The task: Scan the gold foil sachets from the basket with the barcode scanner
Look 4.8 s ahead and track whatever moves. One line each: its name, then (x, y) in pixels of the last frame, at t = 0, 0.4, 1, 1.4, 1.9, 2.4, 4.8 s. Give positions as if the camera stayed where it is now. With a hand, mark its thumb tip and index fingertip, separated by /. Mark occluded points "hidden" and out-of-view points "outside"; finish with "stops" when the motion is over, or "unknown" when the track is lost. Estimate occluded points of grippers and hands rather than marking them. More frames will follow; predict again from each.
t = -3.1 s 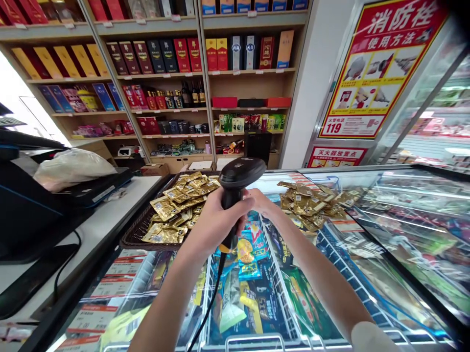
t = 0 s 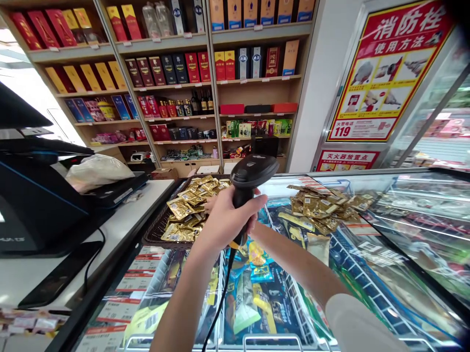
black handheld barcode scanner: (247, 189) (241, 185) (236, 184) (243, 185) (254, 192) (251, 191) (203, 182)
gold foil sachet: hidden hidden (254, 189) (281, 160) (293, 148) (302, 154) hidden
left hand: (269, 195)/(260, 195) (265, 194)/(255, 196) (256, 185)/(246, 190) (262, 187)/(252, 195) (273, 196)/(264, 203) (271, 194)/(261, 202) (224, 191)/(218, 191)

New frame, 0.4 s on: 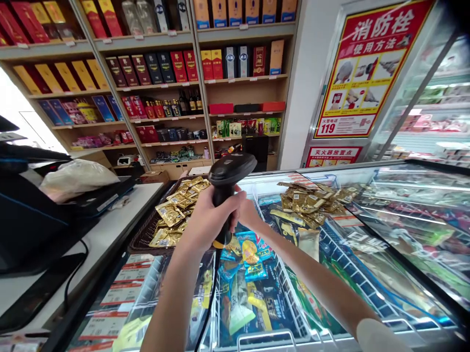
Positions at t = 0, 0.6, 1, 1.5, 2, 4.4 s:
black handheld barcode scanner: (226, 187) (221, 186) (229, 186) (241, 192) (238, 192) (186, 185)
gold foil sachet: hidden (244, 189) (268, 159) (279, 147) (289, 152) hidden
left hand: (250, 194)/(241, 197) (242, 186)/(232, 191) (248, 187)/(239, 196) (260, 196)/(251, 204) (257, 194)/(248, 203) (208, 194)/(202, 194)

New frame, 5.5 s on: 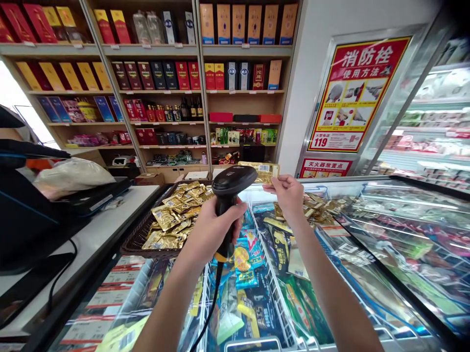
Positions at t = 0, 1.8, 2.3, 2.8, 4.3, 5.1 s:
black handheld barcode scanner: (228, 199) (195, 196) (185, 198) (180, 198) (203, 195) (206, 199)
gold foil sachet: (260, 172) (278, 192) hidden hidden hidden hidden
left hand: (249, 204)/(241, 210) (217, 201)/(208, 206) (209, 204)/(202, 207) (203, 203)/(198, 207) (222, 199)/(215, 204) (227, 203)/(218, 210)
right hand: (271, 176)/(275, 181) (275, 192)/(276, 195) (194, 222)/(198, 214) unknown

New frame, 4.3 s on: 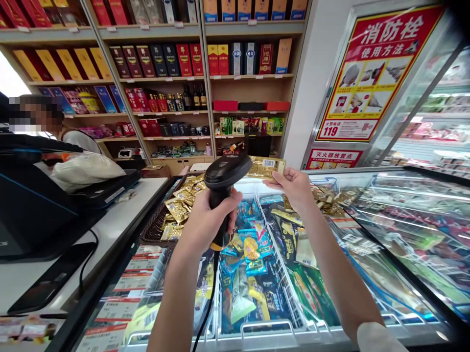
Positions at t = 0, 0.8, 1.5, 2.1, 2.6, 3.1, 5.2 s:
black handheld barcode scanner: (222, 190) (225, 194) (216, 188) (201, 186) (201, 188) (207, 189) (220, 190)
gold foil sachet: (265, 167) (262, 168) (309, 174) hidden hidden hidden hidden
left hand: (243, 194)/(235, 199) (247, 198)/(238, 204) (240, 195)/(229, 197) (225, 191)/(215, 195) (225, 192)/(215, 196) (229, 190)/(221, 196) (240, 189)/(232, 196)
right hand: (272, 173)/(281, 179) (269, 173)/(275, 177) (301, 173)/(301, 179) (236, 197)/(236, 197) (212, 221)/(215, 218) (240, 199)/(249, 205) unknown

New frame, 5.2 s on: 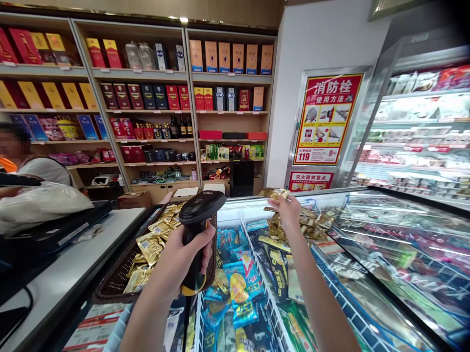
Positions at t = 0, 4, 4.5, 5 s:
black handheld barcode scanner: (197, 228) (168, 240) (173, 238) (162, 235)
left hand: (217, 226)/(210, 234) (194, 242)/(186, 250) (203, 243)/(192, 251) (192, 237)/(182, 242)

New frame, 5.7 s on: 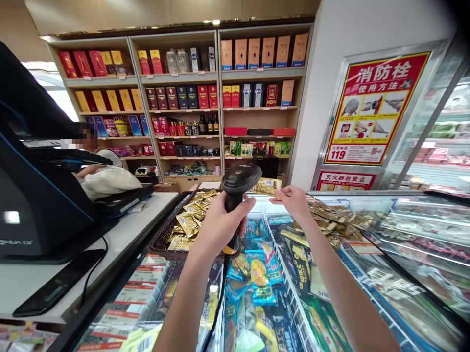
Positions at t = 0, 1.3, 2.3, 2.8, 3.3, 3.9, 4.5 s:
black handheld barcode scanner: (236, 197) (245, 199) (231, 191) (228, 193) (229, 196) (235, 195) (246, 195)
gold foil sachet: (267, 187) (284, 188) hidden hidden hidden hidden hidden
gold foil sachet: hidden hidden hidden hidden hidden (247, 223) (270, 191)
left hand: (256, 199)/(247, 204) (265, 201)/(255, 207) (252, 195)/(244, 198) (245, 194)/(242, 198) (251, 196)/(241, 204) (259, 197)/(248, 204) (267, 198)/(255, 206)
right hand: (271, 190)/(279, 194) (292, 189)/(301, 190) unknown

